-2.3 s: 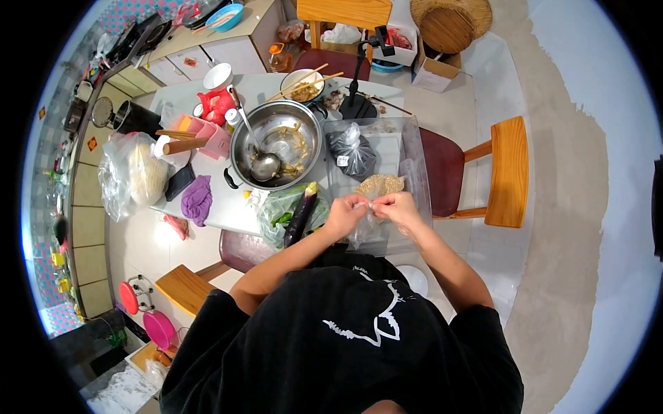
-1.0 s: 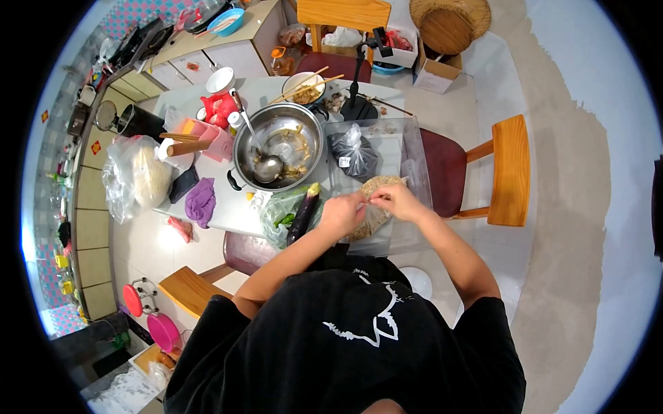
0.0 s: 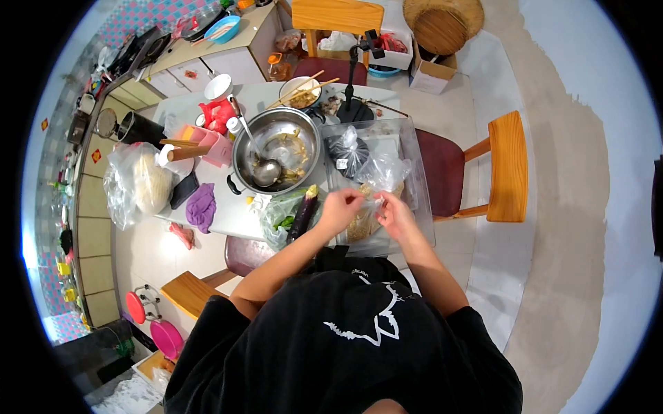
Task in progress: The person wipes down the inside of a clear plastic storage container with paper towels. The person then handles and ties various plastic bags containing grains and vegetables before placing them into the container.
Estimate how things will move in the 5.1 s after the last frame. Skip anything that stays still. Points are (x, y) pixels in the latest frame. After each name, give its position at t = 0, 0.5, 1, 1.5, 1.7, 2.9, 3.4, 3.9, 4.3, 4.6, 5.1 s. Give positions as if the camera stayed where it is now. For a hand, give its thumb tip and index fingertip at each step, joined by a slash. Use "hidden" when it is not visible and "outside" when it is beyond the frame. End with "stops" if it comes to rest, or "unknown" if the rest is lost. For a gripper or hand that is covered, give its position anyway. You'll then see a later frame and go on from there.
clear plastic bag of yellow grains: (369, 210) (368, 206) (364, 212) (369, 211) (365, 206) (382, 209) (379, 188) (370, 184) (385, 205) (377, 194) (385, 224)
left hand: (359, 198)/(357, 193) (379, 203)/(377, 206) (377, 201)/(377, 203) (366, 199)/(366, 201) (275, 186)/(275, 187) (374, 177)/(383, 163) (359, 210)/(367, 207) (371, 232)/(383, 211) (368, 212)/(369, 205) (358, 203)/(365, 215) (366, 210)/(373, 185)
right hand: (384, 194)/(378, 196) (384, 200)/(378, 195) (385, 202)/(377, 196) (394, 200)/(389, 197) (378, 204)/(387, 193) (404, 166)/(401, 168) (415, 148)/(409, 144) (393, 149)/(392, 153) (403, 142)/(404, 154) (398, 167)/(396, 167) (392, 158)/(391, 164)

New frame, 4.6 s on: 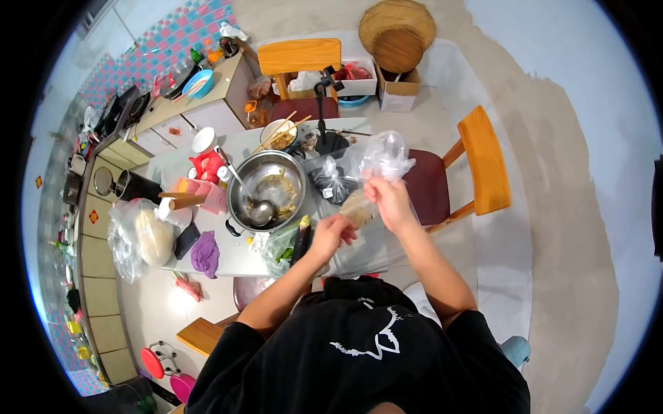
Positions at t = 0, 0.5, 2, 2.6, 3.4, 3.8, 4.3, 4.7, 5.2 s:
clear plastic bag of yellow grains: (358, 207) (371, 232) (354, 204) (375, 200) (362, 229) (361, 225) (361, 228) (362, 231) (366, 232)
left hand: (345, 221)/(354, 231) (355, 227)/(357, 203) (361, 207)/(367, 209) (363, 218)/(358, 216) (355, 223)/(357, 218) (350, 221)/(346, 213) (355, 223)/(354, 217) (359, 220)/(355, 219) (361, 227)/(359, 220)
right hand: (371, 180)/(370, 180) (364, 174)/(365, 179) (390, 206)/(391, 205) (385, 203)/(384, 205) (361, 221)/(358, 210) (358, 213)/(357, 209) (362, 218)/(363, 214) (360, 224)/(358, 211) (361, 218)/(366, 215)

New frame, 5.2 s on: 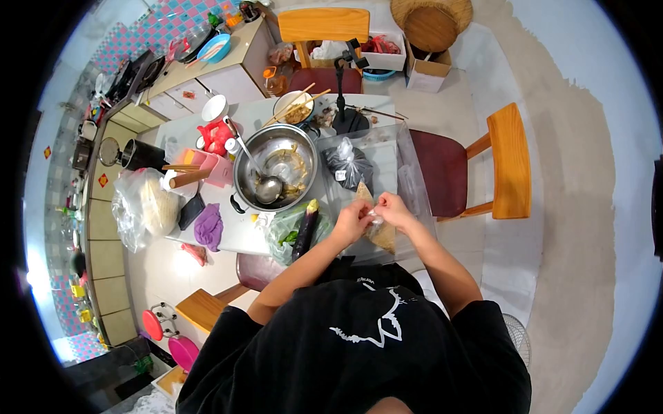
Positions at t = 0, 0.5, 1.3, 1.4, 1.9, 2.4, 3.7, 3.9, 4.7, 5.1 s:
clear plastic bag of yellow grains: (376, 225) (374, 226) (367, 222) (366, 222) (370, 221) (373, 228) (375, 154) (374, 154) (374, 167) (374, 167)
left hand: (372, 219)/(370, 211) (367, 213)/(369, 213) (370, 213)/(370, 218) (371, 212)/(371, 216) (365, 217)/(360, 207) (375, 225)/(375, 208) (336, 232)/(333, 212) (336, 232)/(330, 210) (221, 335)/(214, 329) (214, 359)/(211, 353)
right hand: (373, 209)/(379, 206) (375, 214)/(374, 207) (372, 221)/(373, 216) (375, 219)/(377, 215) (383, 217)/(384, 215) (377, 216)/(377, 215) (383, 164)/(384, 157) (376, 173)/(389, 154) (237, 319)/(234, 316) (202, 335)/(184, 324)

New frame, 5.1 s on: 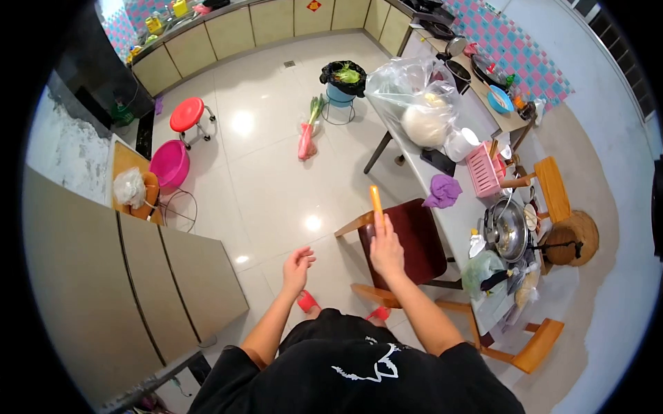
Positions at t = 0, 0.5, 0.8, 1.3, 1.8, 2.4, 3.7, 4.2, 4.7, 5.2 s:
red plastic bag with green onions: (309, 131) (309, 131) (309, 131) (309, 131) (309, 131) (309, 131) (317, 130) (308, 90) (323, 42) (377, 33)
clear plastic bag with a few pale grains: hidden hidden (304, 123) (304, 123) (304, 123) (304, 123) (306, 123) (279, 90) (273, 37) (318, 31)
left hand: (306, 257)/(309, 248) (258, 215)/(262, 211) (250, 161)/(253, 160) (243, 110)/(244, 109) (259, 93)/(260, 92) (294, 111)/(294, 110) (297, 125)/(296, 126) (281, 90)/(281, 88) (268, 39)/(269, 35) (309, 20)/(310, 20)
right hand: (374, 241)/(381, 214) (370, 202)/(375, 195) (320, 137)/(323, 133) (307, 105)/(310, 105) (303, 105)/(307, 106) (315, 134)/(316, 135) (311, 129)/(314, 129) (302, 88)/(303, 89) (313, 39)/(320, 39) (366, 26)/(374, 28)

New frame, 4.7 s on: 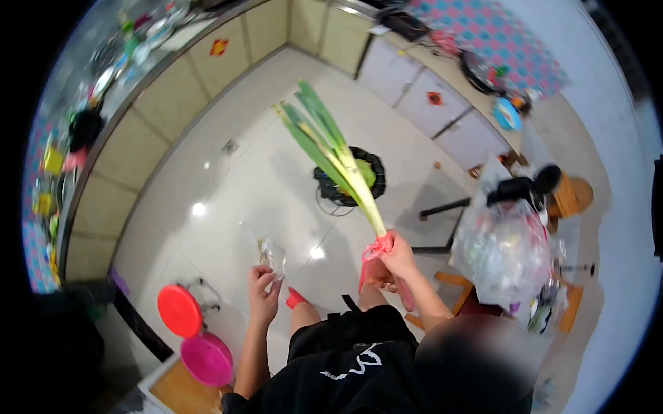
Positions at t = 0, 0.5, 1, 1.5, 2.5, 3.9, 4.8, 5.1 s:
red plastic bag with green onions: (381, 235) (519, 272) (582, 279) (538, 252) (523, 272) stops
clear plastic bag with a few pale grains: (268, 254) (411, 273) (514, 284) (532, 292) (461, 371) (549, 368) (556, 354) (556, 330)
left hand: (280, 282)/(277, 277) (400, 280)/(401, 280) (522, 293)/(518, 290) (537, 299)/(538, 297) (493, 396)/(493, 395) (556, 367)/(555, 368) (563, 358)/(561, 361) (565, 334)/(564, 336)
right hand: (372, 249)/(381, 242) (517, 289)/(520, 276) (577, 285)/(582, 279) (537, 251)/(542, 249) (466, 356)/(470, 344) (554, 370)/(553, 368) (563, 348)/(562, 346) (557, 333)/(557, 328)

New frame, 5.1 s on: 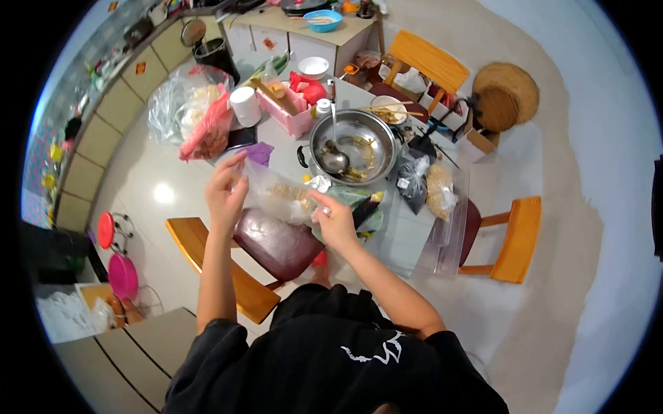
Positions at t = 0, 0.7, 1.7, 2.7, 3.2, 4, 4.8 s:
clear plastic bag with a few pale grains: (284, 197) (281, 172) (273, 168) (279, 191) (281, 187) stops
left hand: (244, 180)/(239, 185) (288, 191)/(286, 188) (261, 161)/(260, 151) (271, 190)/(270, 181) (275, 184)/(272, 182) (278, 185)/(277, 182) (254, 176)/(253, 178)
right hand: (318, 216)/(309, 202) (309, 188)/(298, 174) (284, 162)/(283, 159) (290, 191)/(291, 184) (288, 176)/(290, 174) (300, 180)/(296, 176) (311, 182)/(312, 180)

